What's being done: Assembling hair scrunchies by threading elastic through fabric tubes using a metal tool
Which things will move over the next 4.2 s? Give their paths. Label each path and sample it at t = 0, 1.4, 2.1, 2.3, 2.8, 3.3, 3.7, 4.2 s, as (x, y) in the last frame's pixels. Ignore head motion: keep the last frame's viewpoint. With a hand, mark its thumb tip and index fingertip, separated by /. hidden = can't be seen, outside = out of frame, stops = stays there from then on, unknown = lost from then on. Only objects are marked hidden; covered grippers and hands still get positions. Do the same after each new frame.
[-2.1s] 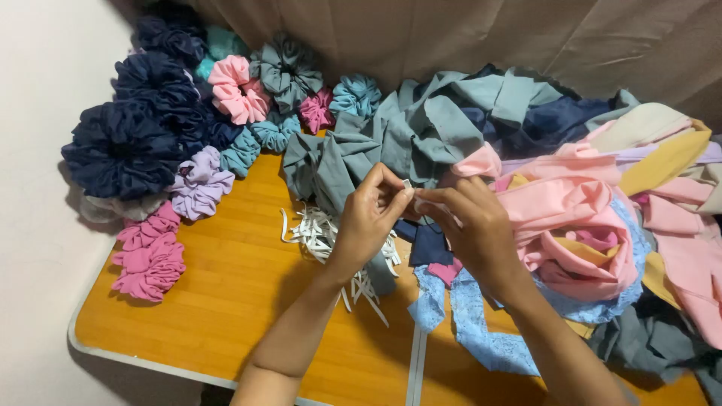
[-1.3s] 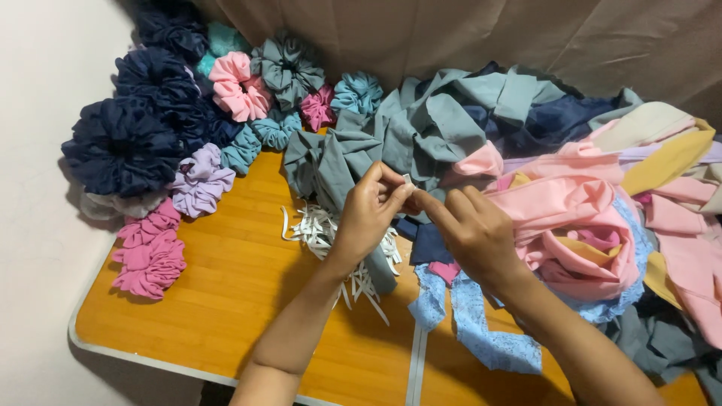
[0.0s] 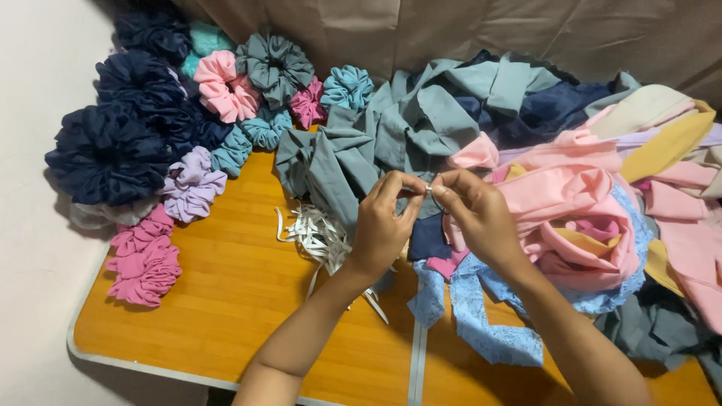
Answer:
white elastic strip: (429, 188) (440, 192) (468, 179) (471, 175) (430, 199) (473, 187) (442, 204) (441, 211)
thin metal threading tool: hidden (443, 203) (480, 226) (479, 226) (439, 210) (464, 237) (456, 232) (446, 228)
left hand: (422, 188)/(417, 194) (435, 195)/(432, 194) (429, 196)/(426, 195) (428, 196)/(425, 196) (438, 207)/(427, 172) (444, 206)/(442, 205) (432, 199)/(434, 192) (428, 199)/(429, 191)
right hand: (435, 189)/(431, 189) (445, 200)/(439, 197) (515, 153)/(535, 146) (525, 138)/(553, 128) (445, 199)/(439, 180) (512, 160)/(541, 133) (454, 209)/(451, 190) (455, 230)/(454, 219)

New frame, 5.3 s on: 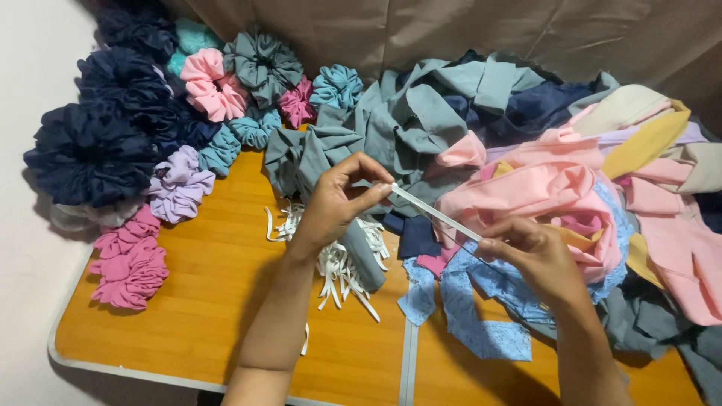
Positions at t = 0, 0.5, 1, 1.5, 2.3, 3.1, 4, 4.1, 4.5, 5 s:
white elastic strip: (435, 213) (427, 212) (417, 213) (404, 214) (411, 227) (466, 262) (486, 293) (486, 295) (474, 291) (483, 289)
thin metal threading tool: (440, 224) (429, 223) (419, 221) (407, 220) (411, 232) (466, 266) (486, 292) (486, 295) (474, 291) (483, 289)
gray-green fabric tube: (309, 170) (309, 170) (309, 170) (309, 170) (309, 170) (309, 170) (317, 186) stops
left hand: (393, 187)/(392, 178) (350, 165)/(348, 159) (336, 158)/(333, 152) (313, 152)/(310, 148) (317, 163)/(311, 161) (357, 231)/(373, 224) (345, 236)/(349, 227) (346, 237)/(348, 228) (368, 247)/(374, 238) (384, 243)/(392, 230)
right hand: (482, 246)/(481, 235) (500, 260)/(501, 257) (494, 273)/(489, 252) (489, 277)/(490, 278) (503, 296)/(499, 305) (536, 322)/(543, 338) (572, 343)/(583, 364) (571, 343)/(580, 364) (558, 333)/(575, 357) (566, 330)/(570, 345)

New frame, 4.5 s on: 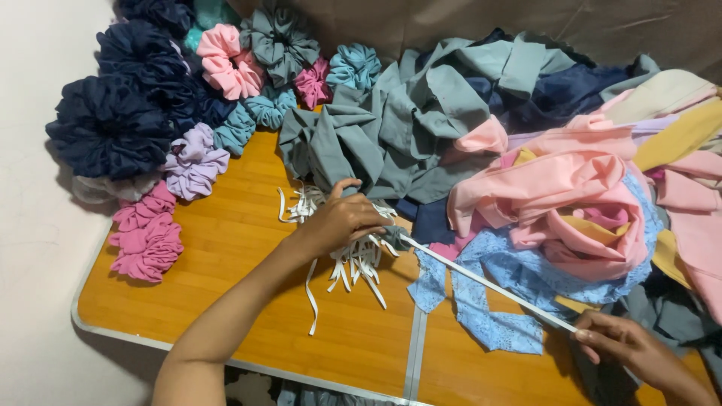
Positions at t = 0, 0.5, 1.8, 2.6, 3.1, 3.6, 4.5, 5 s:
white elastic strip: (489, 283) (499, 282) (518, 292) hidden hidden hidden hidden hidden
thin metal threading tool: (489, 283) (499, 282) (519, 294) hidden hidden hidden hidden hidden
gray-green fabric tube: (333, 167) (339, 167) (368, 206) (430, 235) (372, 199) (376, 223) (392, 212) (473, 252)
left hand: (383, 233)/(389, 225) (399, 230)/(408, 218) (479, 264)/(490, 261) (425, 240)/(432, 196) (430, 233)/(441, 232) (531, 300)/(536, 292) (482, 262)/(479, 258) (441, 233)/(443, 191)
right hand: (576, 331)/(592, 356) (584, 328)/(588, 344) (528, 298)/(534, 315) (570, 315)/(550, 308) (572, 309)/(556, 302) (533, 301)/(527, 262) (544, 297)/(525, 283) (596, 327)/(579, 313)

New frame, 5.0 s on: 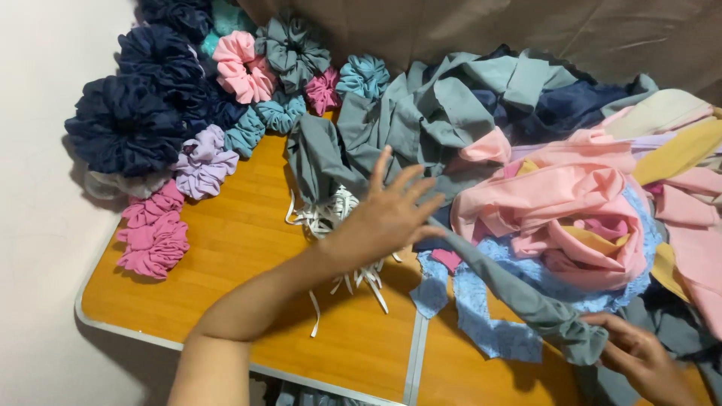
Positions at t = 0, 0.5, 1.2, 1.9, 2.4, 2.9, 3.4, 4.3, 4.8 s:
gray-green fabric tube: (474, 259) (427, 241) (483, 266) (538, 297) (510, 287) (520, 284) (455, 244) (520, 298) (505, 283)
left hand: (445, 237)/(447, 197) (534, 298)/(516, 298) (436, 234)/(417, 217) (528, 297)/(545, 234) (489, 257)/(482, 263) (479, 239)/(483, 196) (532, 281)/(526, 291) (517, 297)/(527, 246) (500, 276)/(480, 271)
right hand: (594, 338)/(577, 323) (566, 324)/(550, 309) (610, 337)/(591, 323) (593, 338)/(579, 323) (580, 328)/(565, 320) (614, 340)/(600, 324) (575, 328)/(561, 315) (563, 328)/(552, 316) (568, 325)/(555, 314)

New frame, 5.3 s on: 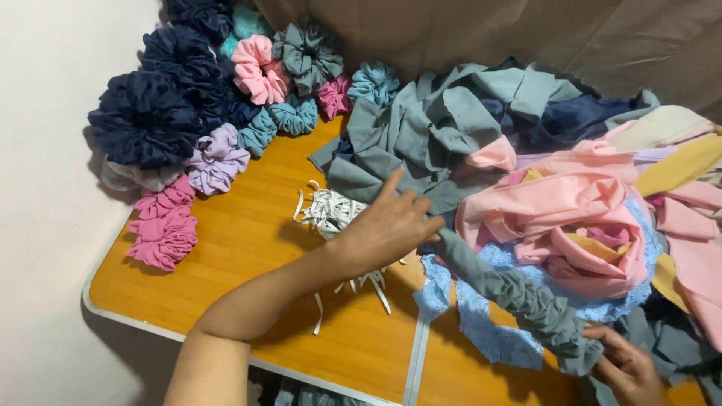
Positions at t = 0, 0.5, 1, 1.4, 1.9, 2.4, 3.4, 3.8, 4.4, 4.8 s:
white elastic strip: hidden (403, 208) (411, 217) (418, 193) (406, 202) (399, 215) (398, 197) (373, 176) (350, 171) (383, 187)
thin metal threading tool: hidden (392, 201) (388, 196) (406, 182) (406, 200) (400, 209) (383, 181) (370, 173) (365, 187) (383, 185)
gray-green fabric tube: (508, 289) (514, 303) (511, 294) (498, 272) (495, 274) (494, 281) (485, 276) (467, 271) (466, 281) (475, 277)
left hand: (435, 239)/(435, 226) (450, 273)/(514, 248) (482, 283)/(510, 268) (381, 187)/(399, 173) (405, 198)/(399, 198) (397, 208)/(400, 210) (402, 181)/(397, 188) (358, 151)/(363, 155) (327, 138)/(331, 139) (368, 170)/(373, 169)
right hand: (591, 350)/(579, 336) (567, 342)/(556, 327) (551, 329)/(541, 320) (561, 327)/(551, 314) (559, 327)/(549, 316) (559, 328)/(548, 315) (552, 331)/(539, 315) (542, 334)/(524, 315) (548, 345)/(530, 329) (545, 336)/(531, 322)

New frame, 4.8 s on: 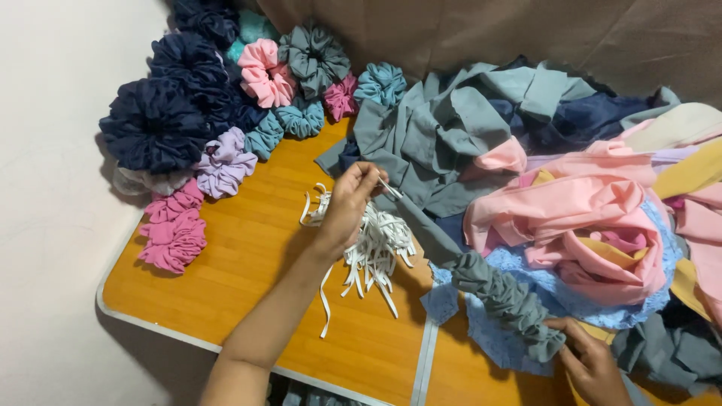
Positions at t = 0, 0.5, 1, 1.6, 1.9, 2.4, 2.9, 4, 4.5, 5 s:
white elastic strip: (390, 189) (381, 196) (393, 199) (394, 204) (393, 206) (374, 206) (385, 207) (407, 213) (412, 215) (418, 217)
thin metal threading tool: (390, 187) (387, 190) (394, 190) (390, 195) (385, 196) (371, 198) (379, 201) hidden hidden hidden
gray-green fabric tube: (485, 280) (488, 280) (488, 283) (489, 285) (489, 284) (481, 284) (484, 286) (467, 246) (428, 193) (481, 232)
left hand: (375, 174)/(380, 172) (363, 186)/(367, 184) (385, 196)/(387, 196) (405, 222)/(386, 205) (402, 219)/(392, 206) (369, 203)/(366, 203) (380, 204)/(378, 204) (410, 217)/(407, 218) (291, 127)/(283, 120) (415, 217)/(417, 215)
right hand: (557, 340)/(542, 326) (556, 334)/(543, 325) (552, 336)/(539, 326) (550, 334)/(538, 324) (553, 336)/(540, 326) (554, 336)/(541, 324) (557, 342)/(542, 335) (523, 276)/(513, 257) (556, 240)/(553, 222) (538, 253)/(532, 235)

